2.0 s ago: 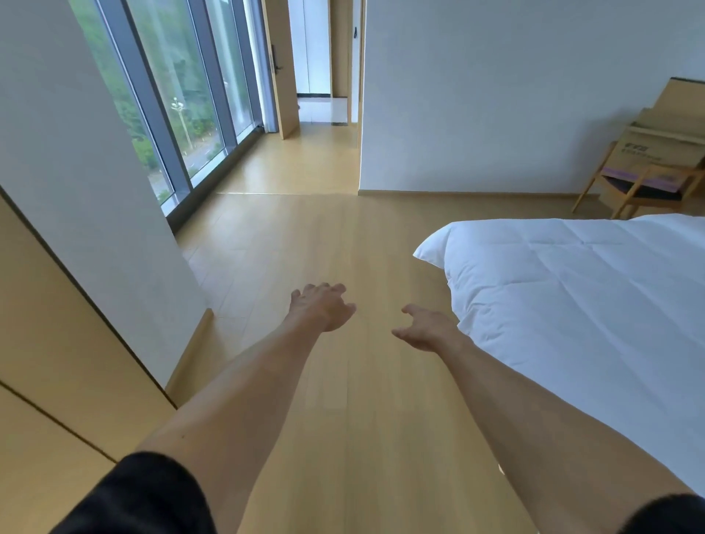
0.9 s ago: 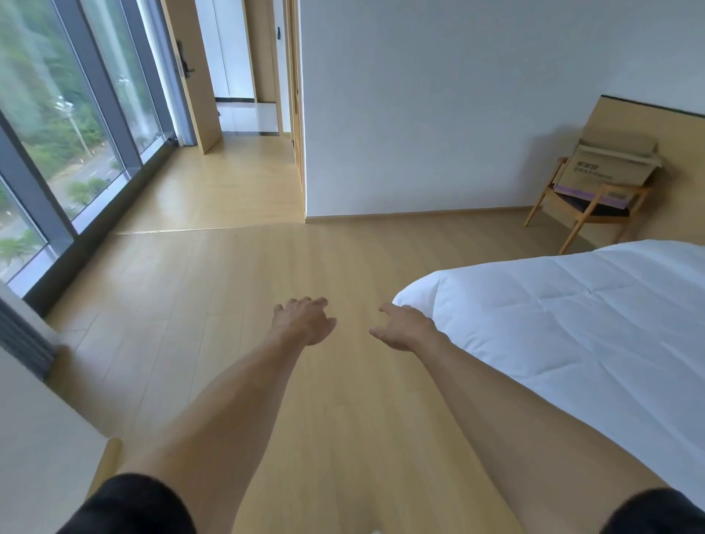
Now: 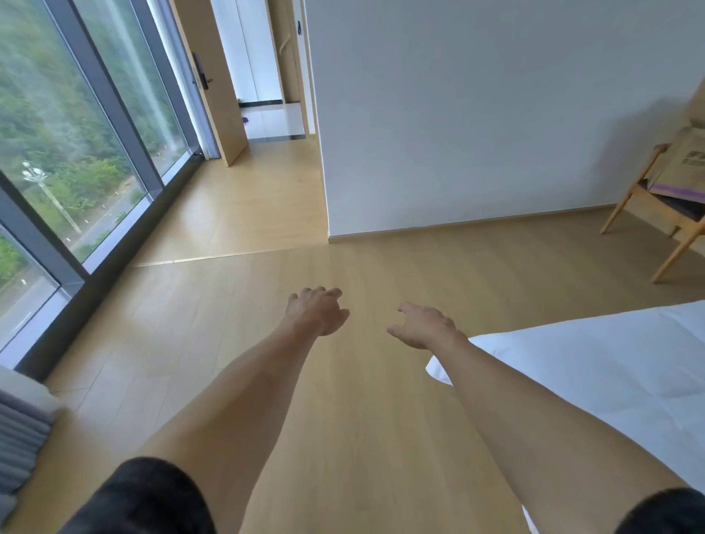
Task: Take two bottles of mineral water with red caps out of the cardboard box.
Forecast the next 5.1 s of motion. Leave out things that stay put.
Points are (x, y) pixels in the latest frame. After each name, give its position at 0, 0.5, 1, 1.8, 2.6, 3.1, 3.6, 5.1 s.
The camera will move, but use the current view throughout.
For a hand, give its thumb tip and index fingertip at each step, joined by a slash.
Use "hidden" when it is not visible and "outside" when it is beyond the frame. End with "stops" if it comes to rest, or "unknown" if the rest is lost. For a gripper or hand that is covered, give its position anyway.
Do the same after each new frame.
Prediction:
left hand: (344, 307)/(337, 291) (375, 242)/(373, 234) (395, 199)/(396, 195) (480, 155)/(481, 153) (580, 141)/(585, 143) (627, 143)/(633, 144) (701, 133)/(702, 134) outside
right hand: (390, 325)/(399, 307) (409, 257)/(421, 249) (419, 209)/(431, 207) (500, 166)/(510, 169) (599, 152)/(613, 155) (650, 152)/(662, 157) outside outside

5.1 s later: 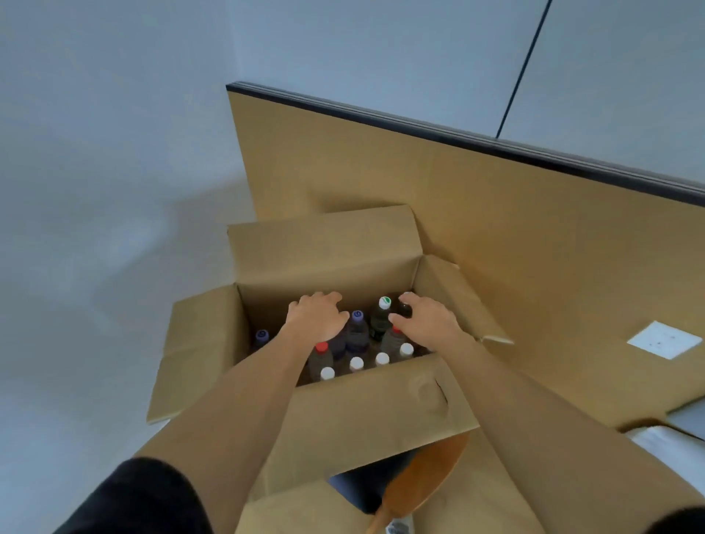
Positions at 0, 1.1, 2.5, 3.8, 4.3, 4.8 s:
red-capped mineral water bottle: (321, 360) (323, 360) (329, 324) (321, 296) (316, 304) (314, 315)
red-capped mineral water bottle: (393, 342) (387, 339) (382, 311) (373, 293) (370, 288) (360, 294)
left hand: (343, 311)/(337, 296) (326, 345)/(325, 341) (332, 324)/(325, 311) (336, 254)/(327, 276) (328, 275)/(320, 289) (311, 272)/(313, 293)
right hand: (391, 314)/(400, 298) (388, 335)/(385, 331) (386, 313)/(377, 295) (370, 257)/(362, 269) (359, 245)/(351, 272) (336, 264)/(336, 282)

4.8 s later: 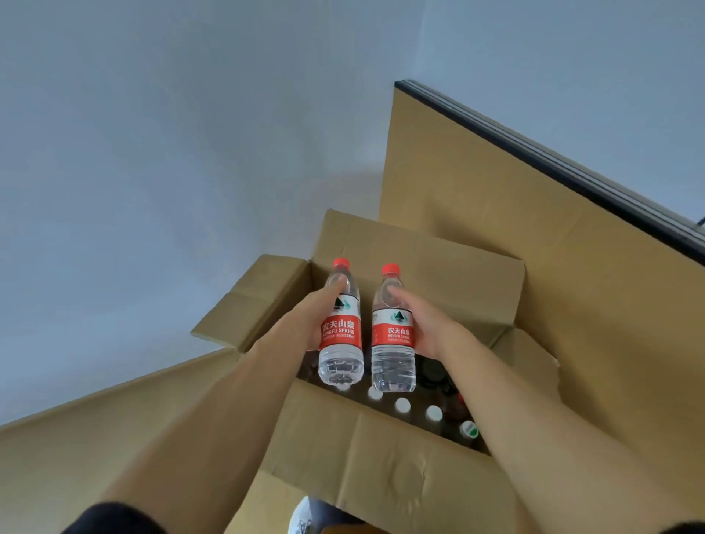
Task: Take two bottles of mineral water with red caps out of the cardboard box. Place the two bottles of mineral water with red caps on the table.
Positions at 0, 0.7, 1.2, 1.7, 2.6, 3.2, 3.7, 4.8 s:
red-capped mineral water bottle: (340, 327) (33, 485) outside hidden hidden hidden hidden hidden
red-capped mineral water bottle: (393, 331) (124, 434) outside outside hidden hidden hidden hidden
left hand: (353, 285)/(350, 306) (36, 434)/(32, 442) outside unknown
right hand: (381, 290)/(377, 307) (50, 409)/(88, 426) outside unknown

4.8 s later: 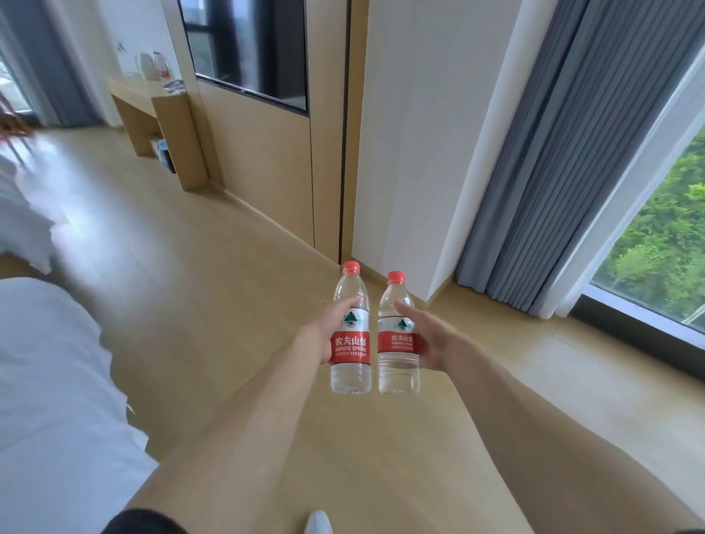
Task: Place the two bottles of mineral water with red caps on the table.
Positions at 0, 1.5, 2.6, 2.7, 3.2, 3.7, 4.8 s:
red-capped mineral water bottle: (350, 333) (234, 180) (145, 144) (138, 140) (109, 121) (93, 113) (58, 90)
red-capped mineral water bottle: (398, 337) (260, 177) (168, 141) (159, 137) (129, 124) (112, 114) (73, 90)
left hand: (369, 301)/(366, 320) (236, 156)/(235, 175) (146, 125)/(146, 141) (139, 121)/(139, 137) (109, 103)/(110, 118) (93, 98)/(97, 111) (57, 76)/(62, 88)
right hand: (389, 305)/(382, 326) (246, 159)/(246, 177) (153, 125)/(157, 142) (145, 122)/(148, 139) (115, 109)/(117, 125) (98, 101)/(102, 116) (62, 79)/(64, 91)

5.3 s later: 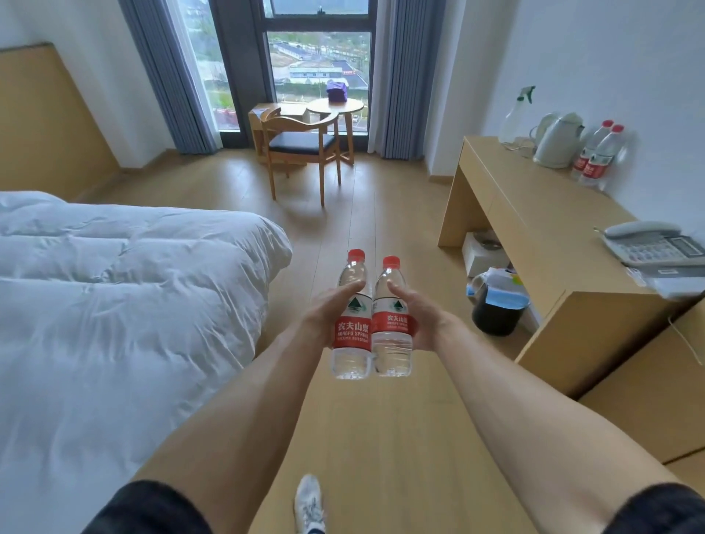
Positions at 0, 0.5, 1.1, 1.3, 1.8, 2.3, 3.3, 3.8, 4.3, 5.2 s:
red-capped mineral water bottle: (352, 319) (352, 227) (384, 194) (395, 178) (432, 161) (470, 143) (556, 152) (585, 161) (592, 165) (597, 155)
red-capped mineral water bottle: (391, 319) (379, 233) (407, 195) (416, 180) (452, 161) (485, 145) (567, 158) (595, 166) (598, 172) (598, 164)
left hand: (372, 284)/(366, 302) (365, 198)/(364, 216) (397, 171)/(393, 186) (409, 155)/(404, 170) (448, 139)/(441, 153) (484, 124)/(478, 136) (569, 142)/(571, 144) (581, 158)/(593, 153) (586, 163)/(602, 157) (612, 144)/(621, 140)
right hand: (379, 283)/(367, 309) (371, 201)/(362, 221) (399, 172)/(395, 185) (411, 156)/(405, 171) (450, 138)/(442, 151) (485, 126)/(480, 140) (570, 144)/(575, 154) (588, 160)/(606, 164) (591, 166)/(611, 171) (596, 159)/(615, 161)

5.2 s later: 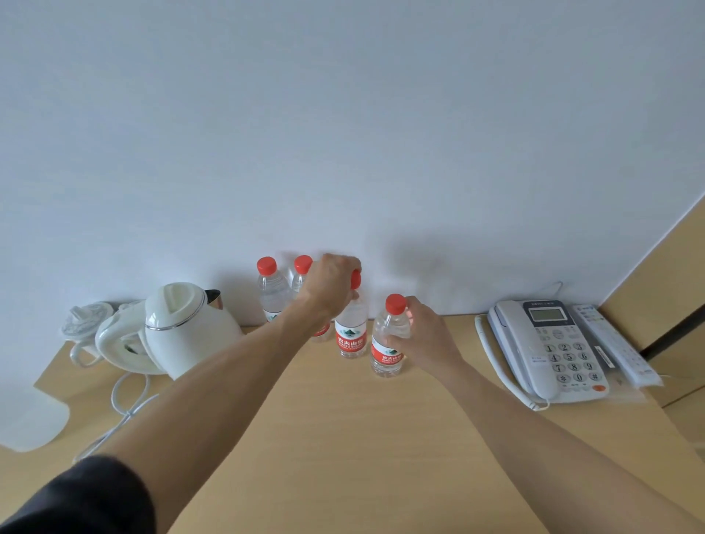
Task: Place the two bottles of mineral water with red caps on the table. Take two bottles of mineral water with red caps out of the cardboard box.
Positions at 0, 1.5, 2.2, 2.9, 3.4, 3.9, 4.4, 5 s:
red-capped mineral water bottle: (351, 322) (346, 300) (344, 300) stops
red-capped mineral water bottle: (390, 337) (382, 309) (377, 299) (377, 299) (377, 300) stops
left hand: (352, 294)/(353, 278) (346, 276)/(337, 253) (338, 275)/(335, 255) (334, 273)/(336, 256) (345, 270)/(339, 250) (330, 249)/(329, 240) (411, 242)/(404, 234) outside
right hand: (381, 335)/(396, 310) (379, 306)/(396, 291) (371, 295)/(389, 282) (378, 292)/(390, 279) (381, 289)/(388, 273) (389, 289)/(396, 268) (450, 277)/(464, 267) outside

